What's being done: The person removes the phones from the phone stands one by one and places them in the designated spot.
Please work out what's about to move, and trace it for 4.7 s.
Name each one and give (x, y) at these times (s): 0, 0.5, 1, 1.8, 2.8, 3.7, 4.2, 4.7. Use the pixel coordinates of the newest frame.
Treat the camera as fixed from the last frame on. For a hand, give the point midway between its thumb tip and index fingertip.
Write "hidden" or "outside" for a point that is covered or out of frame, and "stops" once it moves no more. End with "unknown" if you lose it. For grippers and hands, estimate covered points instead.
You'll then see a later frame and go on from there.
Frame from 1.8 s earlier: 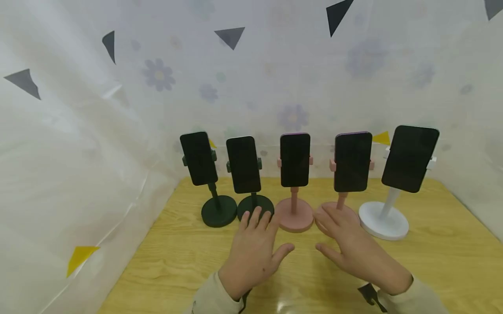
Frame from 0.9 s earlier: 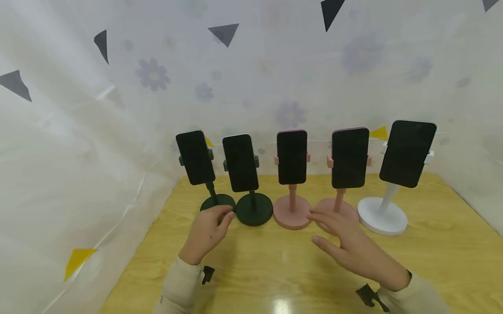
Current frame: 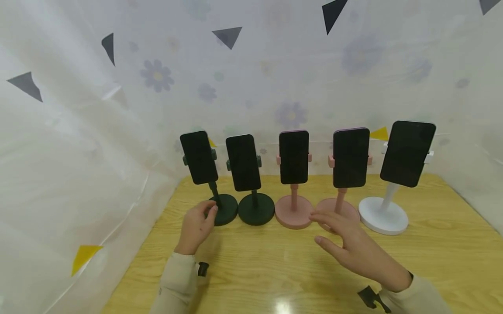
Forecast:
dark green phone stand: (219, 201) (219, 201) (219, 201) (221, 202) (220, 202) (236, 223) hidden hidden
black-screened phone with pale green edge: (199, 157) (199, 157) (199, 157) (199, 157) (199, 158) (215, 164) hidden hidden
left hand: (218, 205) (212, 187) (222, 178) (220, 179) (220, 179) (240, 194) unknown
right hand: (313, 227) (312, 228) (310, 230) (311, 232) (321, 238) (319, 240) (326, 238) (333, 228)

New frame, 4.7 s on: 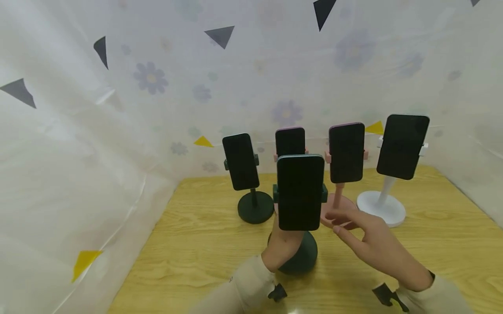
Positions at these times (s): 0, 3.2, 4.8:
right hand: (331, 223) (281, 173) (281, 172)

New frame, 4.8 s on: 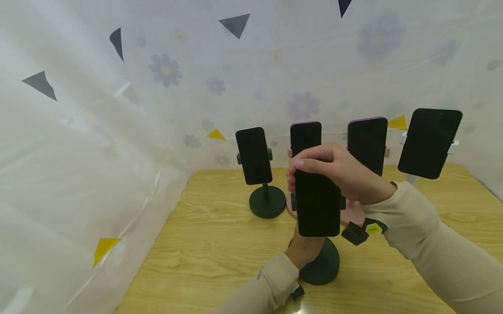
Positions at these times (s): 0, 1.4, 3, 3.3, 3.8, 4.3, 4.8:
left hand: (331, 223) (334, 212) unknown

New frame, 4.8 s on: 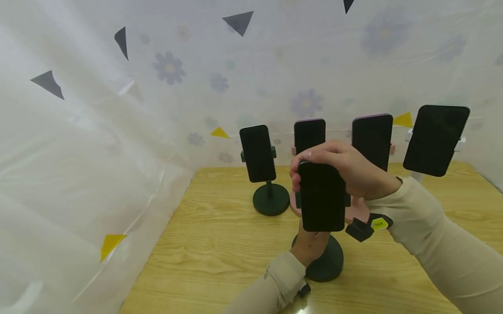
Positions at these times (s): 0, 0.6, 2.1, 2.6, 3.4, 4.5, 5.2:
right hand: (301, 167) (301, 166) (302, 161) (302, 161) (302, 159) stops

